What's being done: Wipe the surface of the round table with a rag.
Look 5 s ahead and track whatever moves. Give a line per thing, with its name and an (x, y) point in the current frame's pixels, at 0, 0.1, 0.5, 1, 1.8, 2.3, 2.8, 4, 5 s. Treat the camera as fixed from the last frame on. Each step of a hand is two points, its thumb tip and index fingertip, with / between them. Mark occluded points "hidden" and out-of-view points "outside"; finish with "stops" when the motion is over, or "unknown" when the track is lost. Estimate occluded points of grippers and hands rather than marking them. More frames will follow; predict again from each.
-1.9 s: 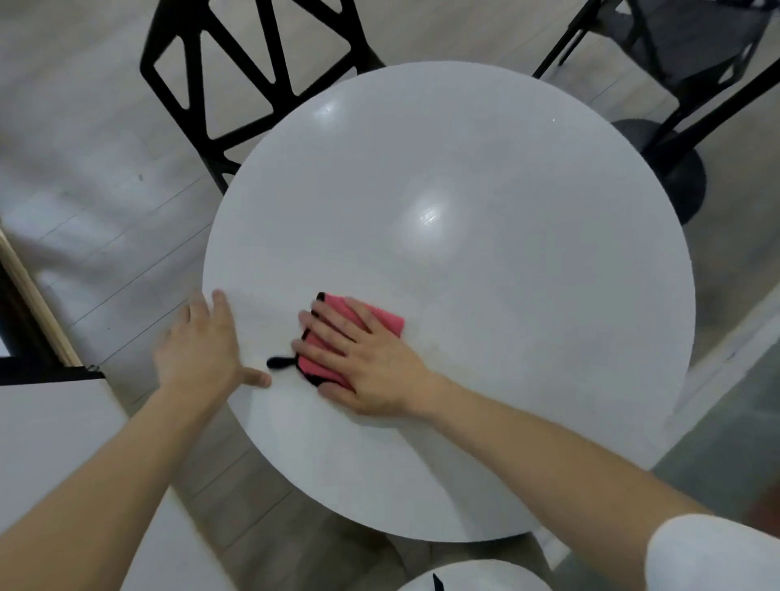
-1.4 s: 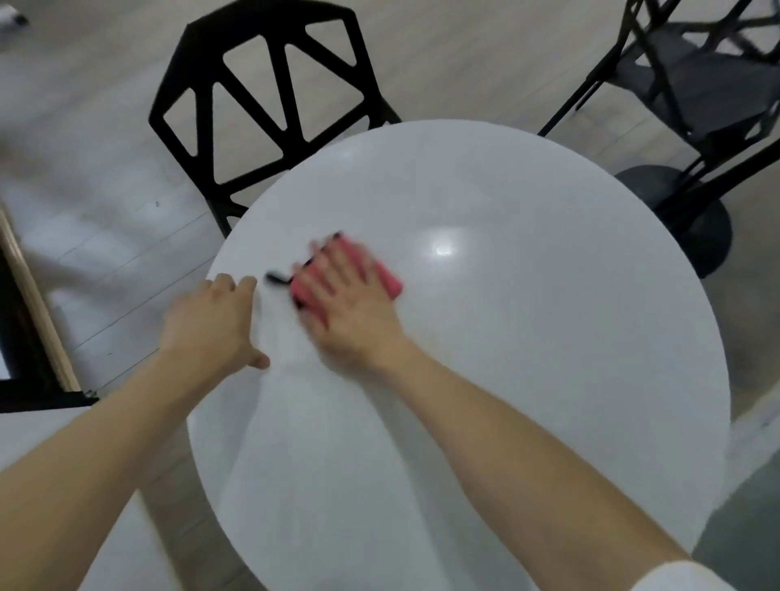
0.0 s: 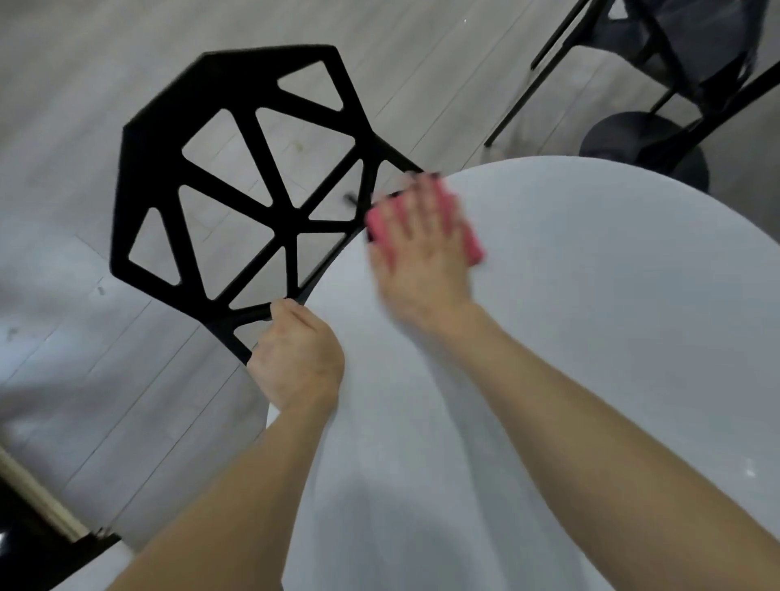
pink rag with black trim: (423, 224) (373, 252) (526, 193) (317, 422) (348, 399) (649, 251) (613, 215) (540, 223) (714, 329)
left hand: (280, 311)/(291, 318) (282, 310)/(290, 315) (294, 311)/(303, 314) (223, 406)/(242, 402) (263, 362)/(271, 347) (478, 392)/(457, 248) (485, 397)/(465, 242) (477, 400)/(506, 250) (474, 458)/(442, 400)
right hand: (377, 237)/(388, 190) (327, 282)/(318, 235) (476, 186)/(500, 144) (277, 464)/(253, 410) (308, 440)/(293, 380) (610, 228)/(652, 190) (567, 209)/(593, 162) (497, 222)/(518, 174) (659, 329)/(680, 276)

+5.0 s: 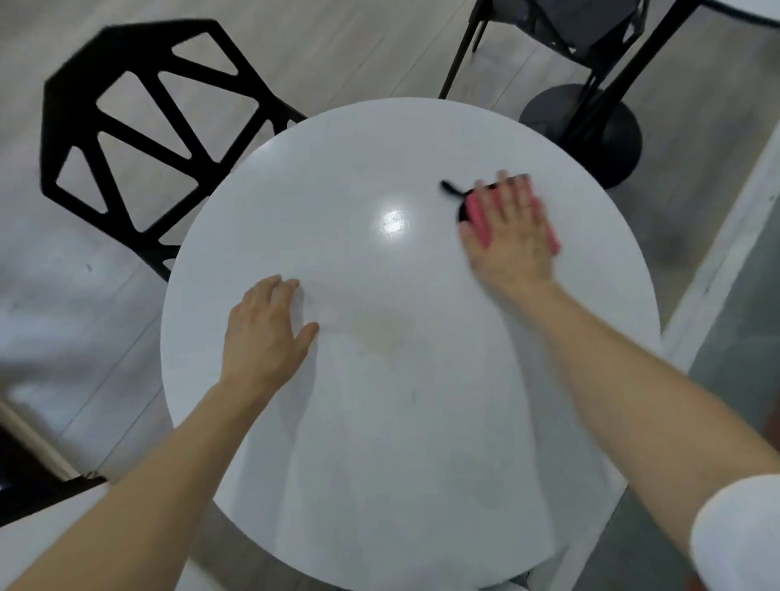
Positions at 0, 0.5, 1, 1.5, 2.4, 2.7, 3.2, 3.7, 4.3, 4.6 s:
pink rag with black trim: (509, 221) (313, 329) (375, 329) (374, 321) (411, 464) (289, 462) (468, 531) (366, 481) (426, 485) (584, 371)
left hand: (314, 325)/(291, 283) (300, 454)/(270, 421) (278, 458)/(270, 411) (255, 467)/(275, 413) (223, 441)/(213, 440) (153, 443)/(152, 442) (204, 460)/(219, 441) (269, 436)/(275, 415) (371, 487)/(356, 388) (370, 482)/(354, 383)
right hand: (466, 223)/(484, 181) (272, 367)/(269, 316) (335, 353)/(340, 301) (328, 339)/(342, 287) (366, 450)/(402, 409) (250, 437)/(301, 414) (432, 497)/(491, 480) (321, 496)/(336, 443) (378, 512)/(386, 452) (537, 369)/(562, 323)

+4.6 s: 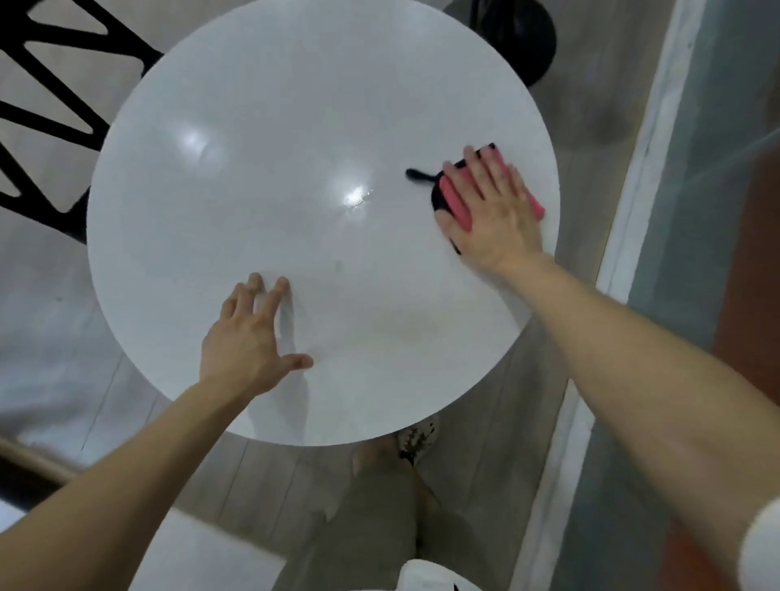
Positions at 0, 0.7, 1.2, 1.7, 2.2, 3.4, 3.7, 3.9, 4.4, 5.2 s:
pink rag with black trim: (486, 196) (478, 140) (375, 197) (340, 236) (323, 178) (300, 251) (274, 103) (237, 235) (220, 208) (326, 150)
left hand: (319, 354)/(278, 267) (318, 357)/(277, 271) (311, 358)/(272, 274) (311, 358)/(270, 277) (315, 357)/(270, 275) (312, 361)/(270, 275) (310, 349)/(266, 269) (312, 351)/(268, 270) (313, 352)/(270, 271) (332, 262)/(278, 221)
right hand: (443, 207)/(456, 159) (440, 154)/(450, 106) (358, 238)/(329, 199) (339, 279)/(299, 248) (306, 180)/(292, 158) (295, 288)/(257, 264) (244, 119)/(238, 80) (222, 263)/(193, 236) (192, 241)/(175, 199) (313, 175)/(286, 149)

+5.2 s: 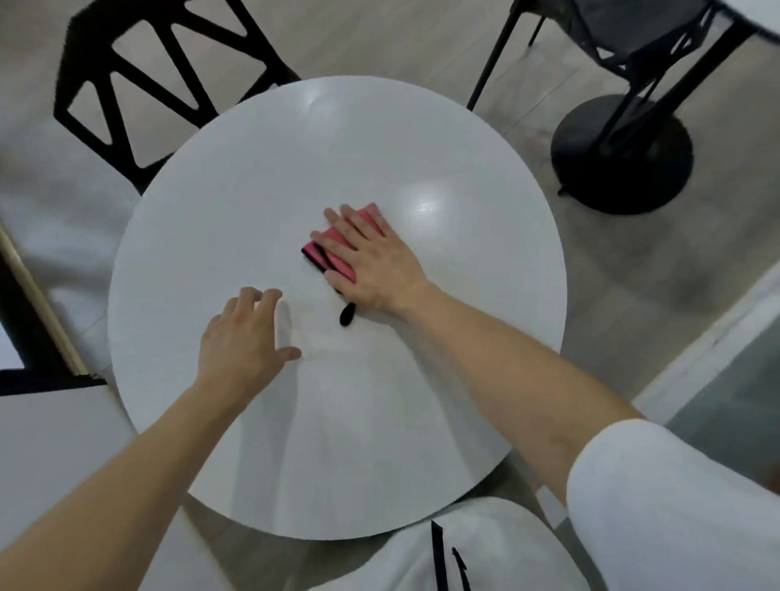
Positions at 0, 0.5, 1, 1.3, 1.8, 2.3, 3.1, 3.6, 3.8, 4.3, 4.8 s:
pink rag with black trim: (353, 247) (496, 317) (399, 131) (492, 195) (329, 112) (438, 139) (485, 351) (497, 263) (468, 169) (520, 252) (514, 324)
left hand: (302, 355)/(275, 296) (379, 315)/(372, 225) (383, 282)/(368, 176) (386, 278)/(368, 176) (383, 275)/(365, 175) (379, 277)/(365, 176) (388, 287)/(373, 208) (369, 360)/(378, 252) (367, 356)/(378, 250) (367, 357)/(379, 251) (369, 362)/(382, 256)
right hand: (327, 269)/(320, 229) (450, 336)/(475, 276) (368, 131)/(377, 96) (463, 203)/(465, 161) (305, 120)/(301, 89) (409, 136)/(418, 101) (450, 342)/(495, 303) (461, 254)/(503, 217) (436, 161)/(473, 127) (481, 258)/(498, 212) (478, 319)/(512, 277)

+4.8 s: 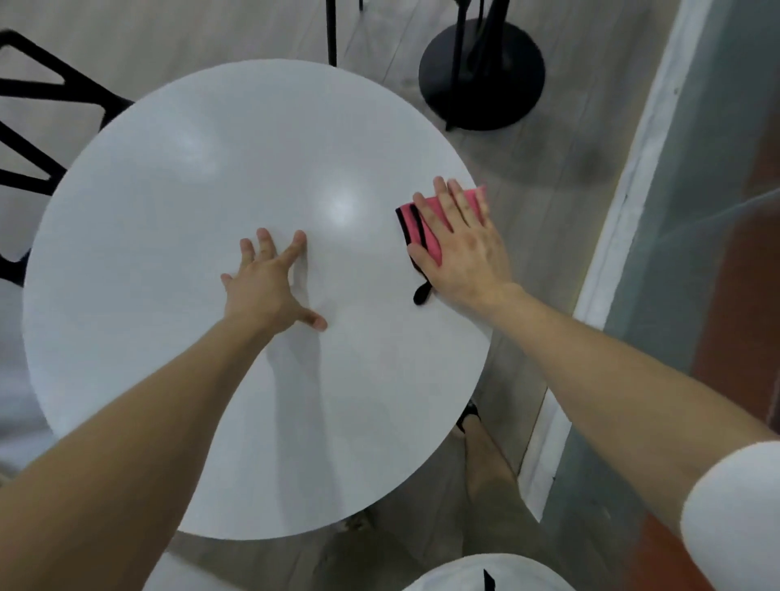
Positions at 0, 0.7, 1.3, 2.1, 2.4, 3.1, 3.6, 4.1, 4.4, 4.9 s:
pink rag with black trim: (445, 232) (253, 456) (250, 266) (198, 339) (317, 251) (97, 259) (197, 379) (229, 270) (98, 291) (101, 454)
left hand: (334, 329)/(300, 227) (138, 443)/(141, 441) (165, 431)/(172, 403) (148, 442)/(176, 396) (145, 390)/(147, 383) (13, 303)/(5, 312) (37, 285)/(58, 282) (45, 231)/(57, 227) (35, 236)/(33, 238) outside
right hand: (412, 241)/(424, 191) (217, 481)/(222, 420) (208, 288)/(219, 233) (186, 375)/(156, 337) (293, 271)/(284, 222) (61, 265)/(80, 220) (171, 362)/(213, 333) (204, 240)/(258, 246) (69, 273)/(118, 254) (63, 442)/(114, 470)

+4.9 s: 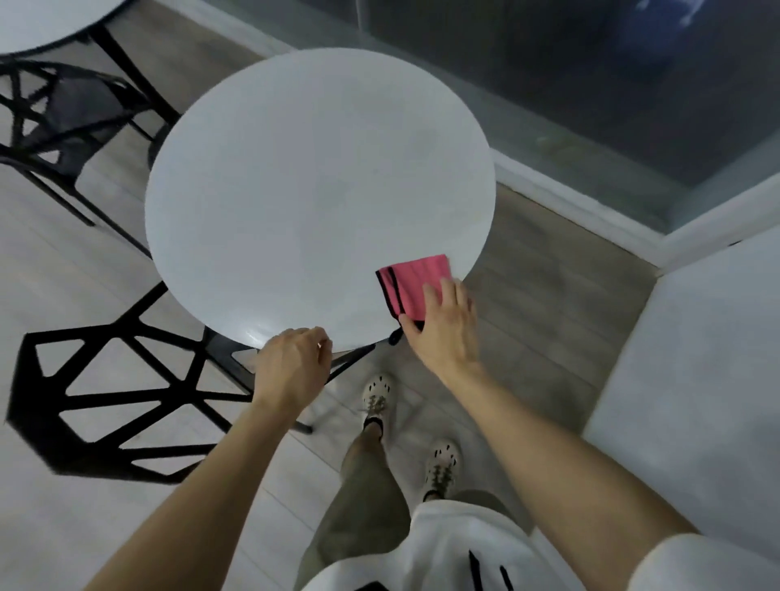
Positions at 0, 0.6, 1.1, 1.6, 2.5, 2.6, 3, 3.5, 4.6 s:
pink rag with black trim: (417, 288) (423, 289) (412, 360) (354, 426) (337, 347) (340, 345) (371, 342) (398, 326) (440, 296)
left hand: (319, 340)/(318, 351) (300, 308)/(307, 306) (398, 344)/(386, 341) (347, 399)/(352, 412) (256, 347)/(336, 324) (257, 347)/(335, 326) (255, 347)/(334, 328) (254, 346)/(334, 328) (264, 345)/(337, 325)
right hand: (402, 315)/(432, 289) (408, 297)/(415, 288) (405, 373)/(428, 374) (354, 425)/(380, 411) (342, 341)/(362, 350) (343, 340)/(358, 347) (375, 340)/(374, 338) (391, 309)/(409, 323) (432, 292)/(466, 295)

